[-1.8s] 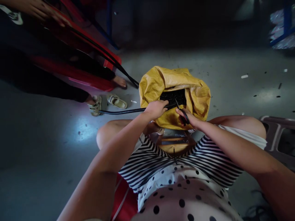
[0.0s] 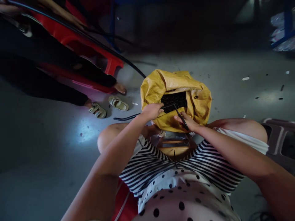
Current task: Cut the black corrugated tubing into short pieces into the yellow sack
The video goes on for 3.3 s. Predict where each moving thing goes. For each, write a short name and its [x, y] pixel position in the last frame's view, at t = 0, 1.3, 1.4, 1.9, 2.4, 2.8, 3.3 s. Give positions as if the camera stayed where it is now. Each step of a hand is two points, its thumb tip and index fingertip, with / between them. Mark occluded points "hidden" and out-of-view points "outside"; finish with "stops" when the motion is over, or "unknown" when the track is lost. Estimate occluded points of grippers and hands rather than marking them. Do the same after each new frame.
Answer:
black corrugated tubing bunch: [140, 114] [143, 115] [144, 115] [147, 115] [145, 114] [150, 113] [150, 114]

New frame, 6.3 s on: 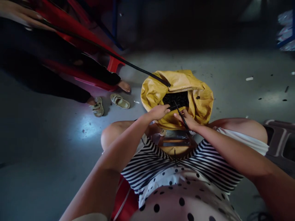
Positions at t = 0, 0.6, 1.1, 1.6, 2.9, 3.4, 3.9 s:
black corrugated tubing bunch: [152, 113] [152, 114] [151, 113] [151, 114] [152, 115] [148, 115] [145, 114]

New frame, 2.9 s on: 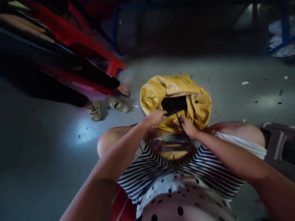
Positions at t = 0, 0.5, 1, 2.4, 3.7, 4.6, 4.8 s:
black corrugated tubing bunch: [150, 119] [146, 120] [144, 119] [140, 120] [145, 119] stops

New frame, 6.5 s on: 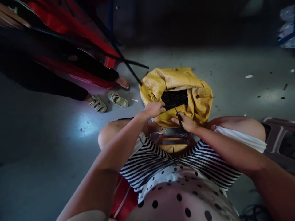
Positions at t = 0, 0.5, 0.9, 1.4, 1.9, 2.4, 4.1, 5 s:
right hand: [172, 119]/[176, 117] [175, 117]/[177, 120] [178, 121]/[178, 120] [176, 118]/[179, 118] [171, 119]/[174, 116] [172, 114]/[175, 115] unknown

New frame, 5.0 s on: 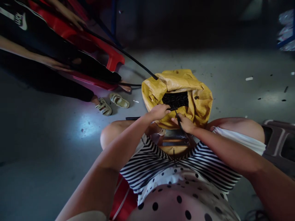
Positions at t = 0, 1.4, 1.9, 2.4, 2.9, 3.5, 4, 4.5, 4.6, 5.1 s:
left hand: [169, 111]/[170, 110] [167, 113]/[167, 113] [166, 113]/[166, 112] [167, 110]/[167, 110] [169, 112]/[170, 111] [167, 109]/[168, 108] [169, 111]/[171, 110] [169, 111]/[171, 110] [170, 112]/[172, 110] [167, 115]/[166, 115]

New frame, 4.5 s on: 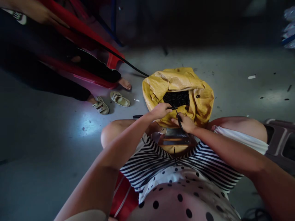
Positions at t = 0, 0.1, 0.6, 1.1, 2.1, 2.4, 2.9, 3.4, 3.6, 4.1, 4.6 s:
left hand: [170, 110]/[172, 109] [170, 111]/[172, 109] [167, 114]/[167, 114] [164, 112]/[164, 110] [168, 108]/[168, 107] [169, 111]/[170, 110] [167, 113]/[167, 114] [164, 112]/[164, 111] [164, 110]/[165, 109] [167, 113]/[168, 111] [168, 112]/[169, 109]
right hand: [172, 119]/[176, 119] [172, 119]/[177, 119] [178, 119]/[180, 122] [177, 120]/[179, 122] [173, 116]/[180, 113] [174, 115]/[181, 117] [177, 121]/[181, 121] [175, 121]/[179, 120] [173, 118]/[179, 117] stops

